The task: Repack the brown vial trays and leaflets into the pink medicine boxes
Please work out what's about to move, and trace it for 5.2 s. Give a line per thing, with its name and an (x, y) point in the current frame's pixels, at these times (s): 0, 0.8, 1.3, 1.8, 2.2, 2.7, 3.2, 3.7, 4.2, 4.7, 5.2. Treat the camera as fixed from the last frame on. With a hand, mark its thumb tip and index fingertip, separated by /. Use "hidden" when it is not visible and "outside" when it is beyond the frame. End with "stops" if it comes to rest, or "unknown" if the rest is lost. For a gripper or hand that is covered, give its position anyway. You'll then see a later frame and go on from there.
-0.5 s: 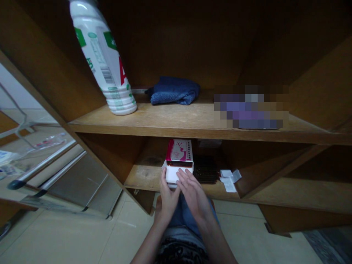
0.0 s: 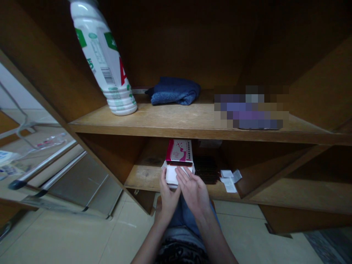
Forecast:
brown vial trays: (179, 164) (179, 164) (180, 164) (180, 164) (180, 165) (180, 166) (180, 166) (181, 169) (181, 176) (180, 179) (194, 192)
right hand: (191, 173)/(185, 166) (193, 175)/(184, 167) (192, 177)/(184, 167) (194, 178)/(184, 168) (193, 183)/(186, 172) (192, 183)/(186, 173) (195, 181)/(189, 172) (196, 176)/(186, 178) (191, 176)/(184, 179) (189, 179)/(184, 183) (206, 193)/(200, 194)

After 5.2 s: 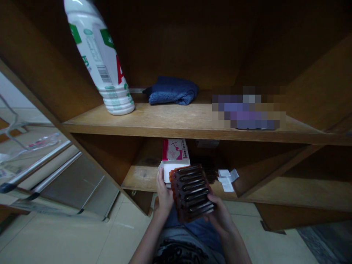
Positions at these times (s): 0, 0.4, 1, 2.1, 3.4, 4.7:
brown vial trays: (192, 192) (215, 173) (205, 164) stops
right hand: (205, 193)/(198, 194) (223, 170)/(219, 170) (212, 161)/(212, 170) (215, 162)/(215, 171) (166, 162)/(169, 166) (241, 181)/(241, 169)

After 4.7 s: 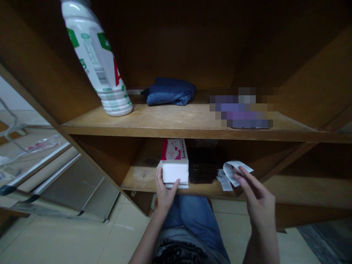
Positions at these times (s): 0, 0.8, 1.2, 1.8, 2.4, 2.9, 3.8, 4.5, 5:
pink and white medicine box: (174, 155) (174, 155) (174, 155) (174, 155) (174, 155) (173, 155) (166, 152) stops
pink and white medicine box: (183, 186) (183, 186) (183, 186) (183, 186) (183, 186) (175, 186) (169, 183) stops
folded white paper leaflet: (237, 172) (228, 176) stops
left hand: (177, 179)/(159, 168) (174, 181)/(162, 169) (171, 181)/(160, 172) (153, 164)/(162, 160) (160, 165)/(169, 162) (159, 166)/(168, 163) (141, 168)/(143, 163) (206, 180)/(189, 154) unknown
right hand: (239, 180)/(239, 168) (221, 179)/(227, 170) (224, 179)/(237, 169) (184, 193)/(185, 183) (184, 194)/(187, 183) (183, 195)/(186, 183) (189, 189)/(187, 185) (211, 161)/(216, 154) (209, 163)/(211, 160)

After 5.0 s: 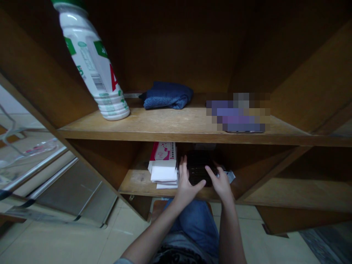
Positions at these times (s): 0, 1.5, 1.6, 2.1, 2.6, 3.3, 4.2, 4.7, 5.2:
brown vial trays: (200, 167) (192, 187) (193, 186) (189, 180) (183, 178) (186, 179) (190, 183) (181, 181) (182, 182)
right hand: (206, 166)/(209, 163) (197, 177)/(193, 162) (198, 175)/(193, 161) (184, 196)/(188, 161) (183, 188)/(185, 167) (186, 194)/(188, 165) (188, 199)/(189, 166) (203, 182)/(197, 165) (218, 171)/(220, 170)

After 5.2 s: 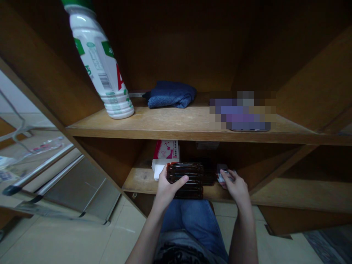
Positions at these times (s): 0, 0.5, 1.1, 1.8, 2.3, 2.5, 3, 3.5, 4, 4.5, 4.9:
brown vial trays: (185, 180) (189, 184) (184, 180) (185, 181) (186, 184) (182, 181) (175, 181) (169, 185) (160, 185) (167, 182) (168, 181)
folded white paper leaflet: (223, 177) (226, 170) (195, 171) (187, 171) (191, 176) (188, 177) (177, 177) (173, 179) (164, 175) (172, 172) (173, 171)
left hand: (187, 175)/(179, 166) (192, 180)/(184, 169) (187, 177)/(179, 167) (184, 176)/(178, 166) (187, 180)/(182, 169) (183, 177)/(177, 168) (176, 175)/(171, 169) (158, 177)/(155, 165) (152, 171)/(154, 163) (152, 167)/(154, 163) (153, 168)/(155, 164)
right hand: (221, 170)/(223, 169) (230, 174)/(228, 170) (197, 178)/(202, 167) (197, 180)/(201, 165) (193, 184)/(195, 159) (187, 183)/(194, 159) (181, 185)/(186, 161) (173, 188)/(173, 176) (166, 181)/(161, 181) (172, 178)/(166, 180) (174, 177)/(170, 177)

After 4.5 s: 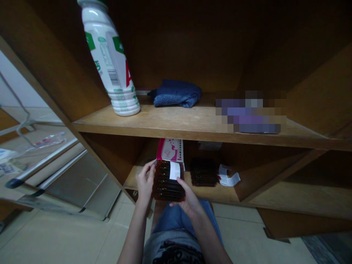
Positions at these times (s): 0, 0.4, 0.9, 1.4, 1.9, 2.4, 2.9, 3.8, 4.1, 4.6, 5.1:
brown vial trays: (169, 181) (170, 180) (169, 175) (172, 172) (176, 171) (174, 170) (170, 170) (173, 160) (173, 160) (173, 160) hidden
folded white paper leaflet: (175, 171) (175, 171) (174, 164) (176, 161) (178, 160) (177, 159) (175, 161) hidden hidden hidden hidden
left hand: (154, 165)/(156, 161) (155, 167)/(158, 163) (157, 166)/(158, 163) (158, 165)/(160, 163) (158, 164)/(160, 163) (158, 164)/(160, 165) (157, 162)/(158, 163) (158, 163)/(159, 164) (160, 164)/(157, 164) (170, 179)/(167, 166) (168, 162)/(160, 152)
right hand: (174, 177)/(168, 179) (176, 177)/(172, 176) (178, 177)/(173, 173) (181, 173)/(180, 167) (187, 169)/(185, 165) (183, 168)/(182, 162) (177, 179)/(180, 168) (182, 170)/(180, 161) (182, 172)/(180, 164) (182, 172)/(183, 164) (182, 172)/(184, 161)

